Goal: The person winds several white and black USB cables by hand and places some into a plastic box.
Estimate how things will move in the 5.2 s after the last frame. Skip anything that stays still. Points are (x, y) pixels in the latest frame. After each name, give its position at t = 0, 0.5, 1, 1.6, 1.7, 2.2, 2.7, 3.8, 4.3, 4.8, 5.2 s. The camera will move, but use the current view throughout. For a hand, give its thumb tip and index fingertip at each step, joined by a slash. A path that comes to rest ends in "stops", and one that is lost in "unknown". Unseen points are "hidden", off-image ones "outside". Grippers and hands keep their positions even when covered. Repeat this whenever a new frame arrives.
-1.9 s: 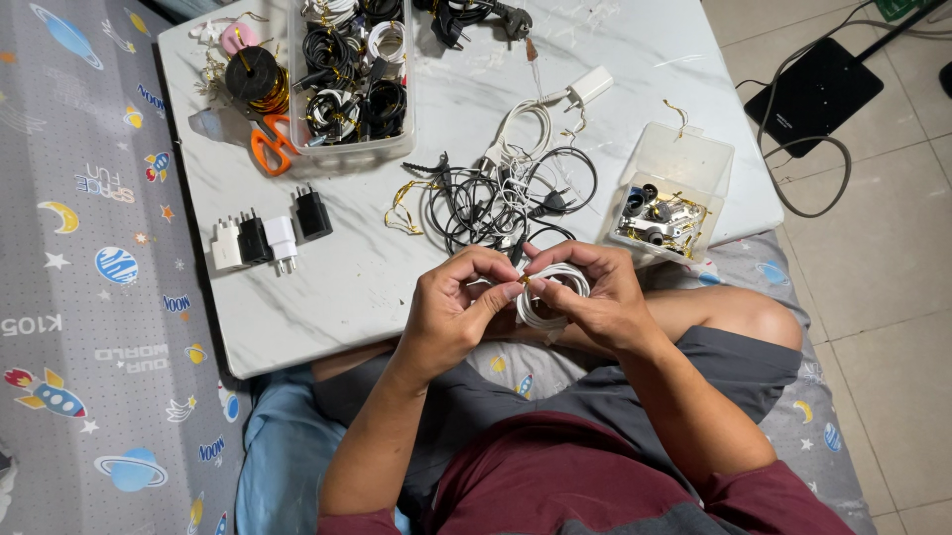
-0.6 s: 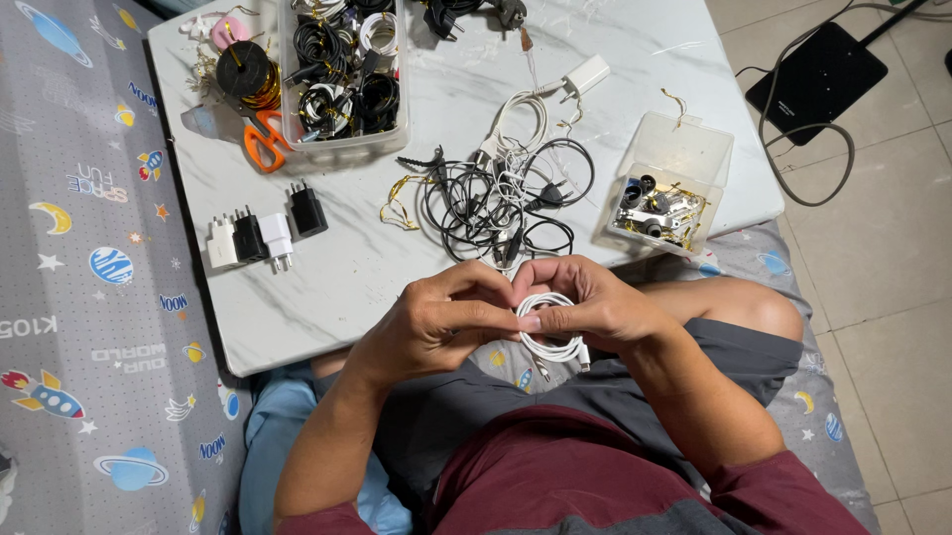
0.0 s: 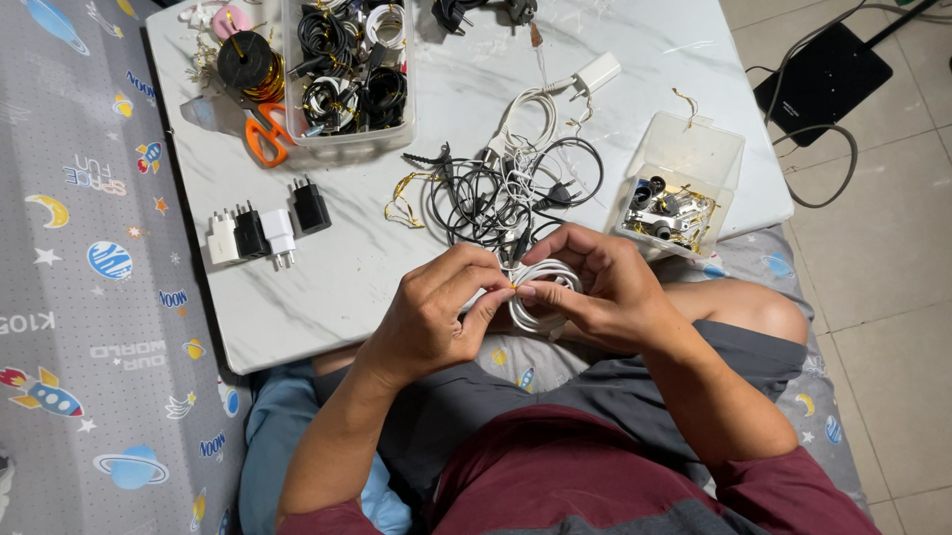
coiled white cable with gold twist tie: (544, 294) (547, 275) (553, 270) (534, 261) (530, 265) (545, 199) (505, 175) outside outside stops
tangle of black cables: (483, 201) (483, 201) (483, 201) (483, 201) (483, 201) (483, 201) (483, 201) (483, 201) (483, 201) (498, 185) (517, 195)
left hand: (506, 294)/(500, 284) (505, 274)/(495, 271) (512, 280)/(509, 279) (493, 271)/(499, 272) (490, 275)/(500, 267) (404, 524)/(488, 497) (359, 398)/(389, 321) (389, 121)/(387, 121) (388, 129)/(385, 127) (504, 210)/(490, 190) (485, 171)/(480, 169)
right hand: (530, 289)/(527, 265) (530, 308)/(554, 255) (542, 308)/(535, 278) (547, 287)/(538, 265) (549, 292)/(533, 269) (545, 237)/(550, 218) (528, 202)/(526, 184) outside (572, 126)/(559, 78) (609, 271)/(600, 249) (575, 232)/(575, 210)

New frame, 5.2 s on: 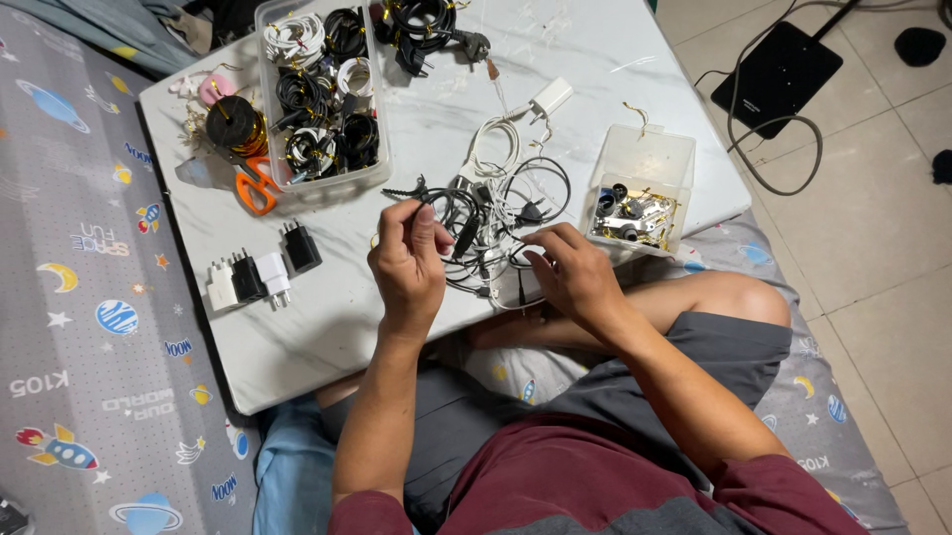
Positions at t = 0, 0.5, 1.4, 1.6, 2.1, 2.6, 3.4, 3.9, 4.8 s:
black USB cable: hidden (518, 214) (608, 54) (592, 48) (555, 125) (565, 167) stops
white wired earphones: hidden hidden hidden hidden (483, 220) (465, 176) (690, 155) (661, 300) (690, 314)
tangle of black cables: (464, 230) (478, 210) (460, 227) (462, 229) (460, 214) (516, 226) stops
left hand: (432, 213)/(429, 211) (454, 166)/(453, 170) (441, 228)/(436, 210) (445, 229)/(438, 222) (489, 236)/(478, 218) (467, 184)/(468, 170) (461, 202)/(467, 189) (600, 235)/(609, 212) (542, 167)/(541, 164)
right hand: (528, 256)/(524, 237) (546, 251)/(544, 209) (766, 24)/(710, 41) (718, 21)/(677, 38) (567, 127)/(566, 125) (481, 236)/(468, 160) (686, 66)/(634, 82) (774, 341)/(738, 247) (724, 335)/(684, 329)

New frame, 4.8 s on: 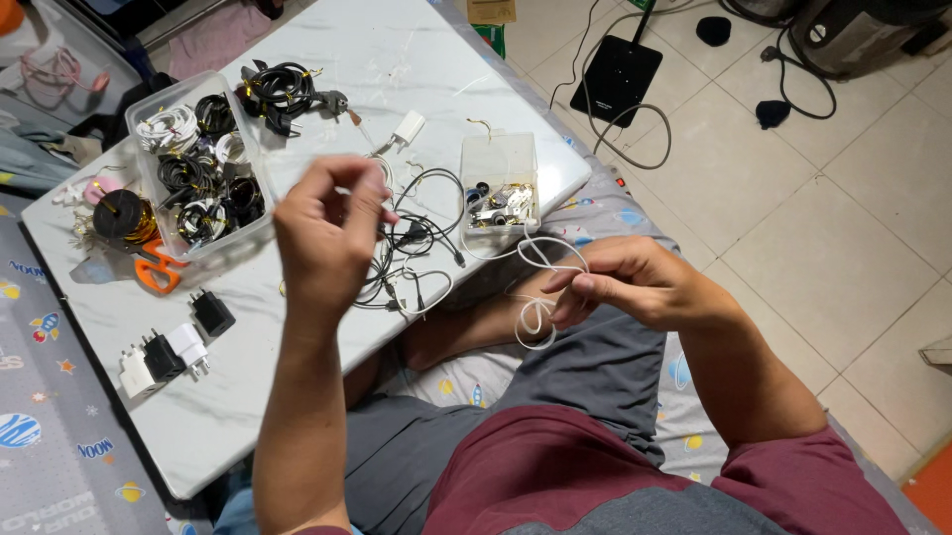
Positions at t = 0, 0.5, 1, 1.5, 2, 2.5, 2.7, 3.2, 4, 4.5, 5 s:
white wired earphones: (543, 267) (516, 295) (556, 266) (651, 203) (615, 153) (537, 303) (560, 346) (521, 327) (486, 316) (440, 280) (447, 294)
left hand: (378, 174)/(380, 172) (522, 287)/(516, 240) (460, 309)/(464, 298) (454, 210)/(456, 208) (526, 71)/(540, 37) (470, 278)/(465, 309) (474, 313)/(472, 313) (522, 372)/(525, 330) (448, 351)/(414, 298) (369, 270)/(381, 268) (432, 281)/(430, 268)
right hand: (582, 280)/(552, 286) (541, 293)/(536, 297) (650, 233)/(649, 242) (852, 201)/(831, 245) (651, 264)/(682, 286) (536, 259)/(538, 240) (603, 313)/(585, 268) (509, 332)/(519, 298) (523, 295)/(529, 324) (499, 282)/(487, 310) (489, 290)/(468, 307)

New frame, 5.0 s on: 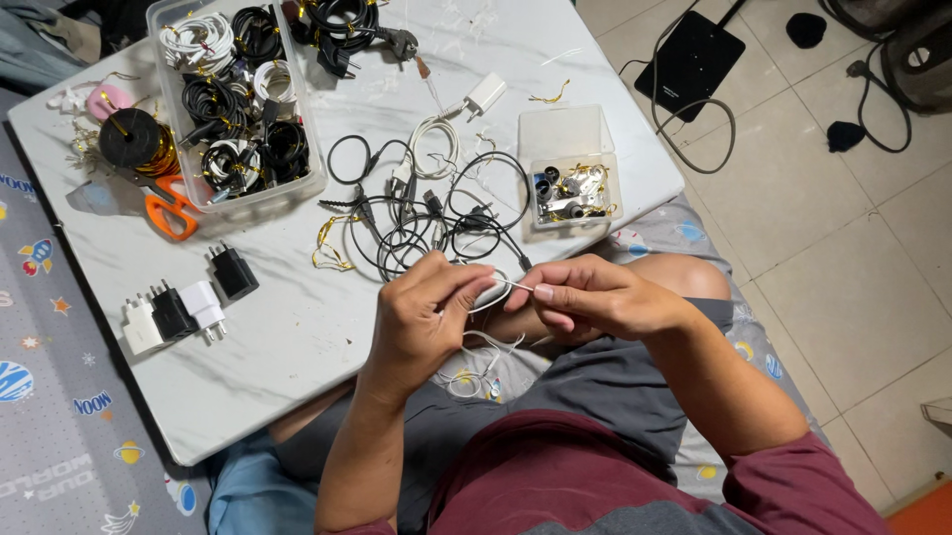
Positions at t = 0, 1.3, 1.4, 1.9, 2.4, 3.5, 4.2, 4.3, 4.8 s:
white wired earphones: (498, 294) (499, 309) (496, 310) (492, 309) (505, 251) (486, 256) (512, 245) (513, 228) (479, 299)
left hand: (486, 279)/(487, 265) (495, 295)/(488, 286) (495, 292)/(493, 281) (473, 314)/(490, 295) (488, 260)/(503, 230) (462, 250)/(468, 229) (481, 282)/(490, 257) (478, 296)/(490, 270) (469, 287)/(468, 266)
right hand: (545, 296)/(516, 310) (522, 304)/(503, 309) (514, 306)/(502, 320) (512, 303)/(492, 321) (524, 239)/(482, 237) (493, 254)/(457, 247) (523, 242)/(490, 215) (517, 236)/(491, 202) (482, 289)/(455, 287)

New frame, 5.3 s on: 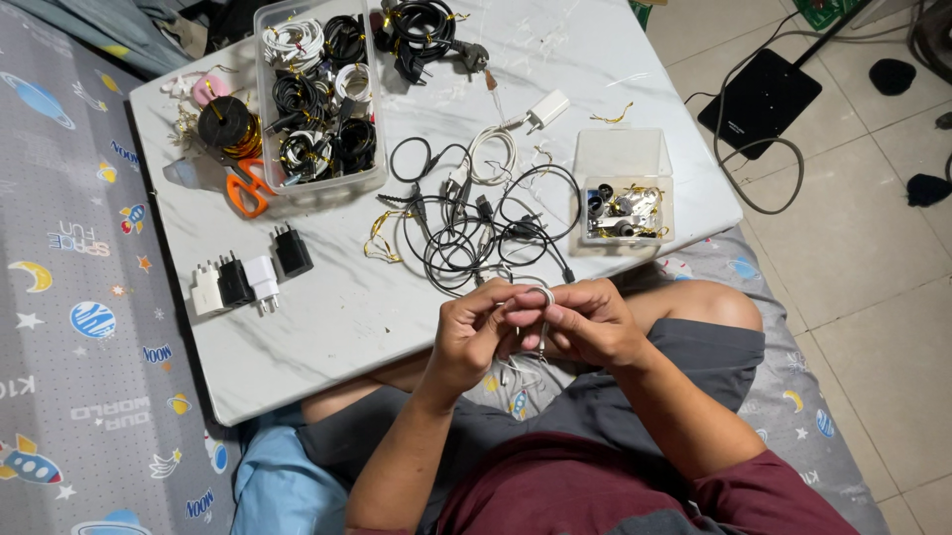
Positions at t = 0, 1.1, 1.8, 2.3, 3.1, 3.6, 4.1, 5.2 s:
white wired earphones: (544, 305) (537, 312) (565, 296) (521, 308) (564, 310) (578, 265) (534, 316) (547, 271)
left hand: (517, 306)/(537, 298) (521, 304)/(534, 294) (530, 316)/(541, 302) (519, 326)/(518, 315) (530, 320)/(542, 303) (538, 334)/(542, 318) (525, 337)/(517, 329) (532, 364)/(520, 360)
right hand: (555, 309)/(528, 300) (554, 324)/(528, 322) (575, 294)/(545, 274) (535, 321)/(508, 297) (581, 313)/(550, 311) (588, 278)/(563, 245) (545, 334)/(520, 306) (550, 284)/(530, 249)

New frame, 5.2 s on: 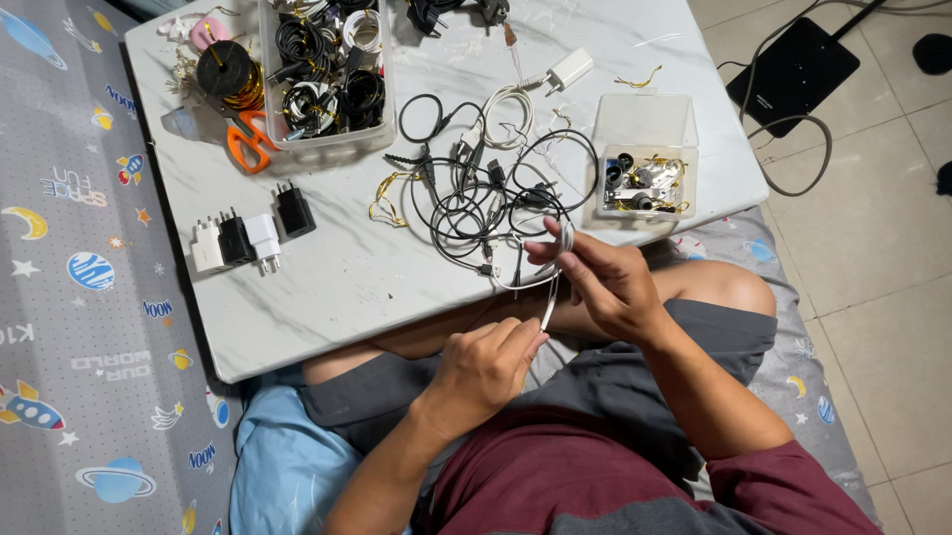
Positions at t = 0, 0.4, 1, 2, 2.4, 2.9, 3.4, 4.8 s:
white wired earphones: (564, 245) (552, 303) (572, 266) (515, 316) (502, 305) (506, 280) (516, 275) (651, 274)
left hand: (541, 341)/(529, 335) (544, 290)/(535, 283) (540, 305)/(550, 289) (520, 332)/(519, 291) (508, 311)/(507, 290) (509, 285)/(504, 263) (522, 278)/(513, 259) (629, 248)/(635, 205)
right hand: (566, 258)/(547, 220) (564, 310)/(535, 301) (580, 273)/(553, 250) (532, 320)/(520, 344) (517, 302)/(512, 315) (532, 275)/(523, 267) (553, 284)/(537, 298) (671, 279)/(673, 288)

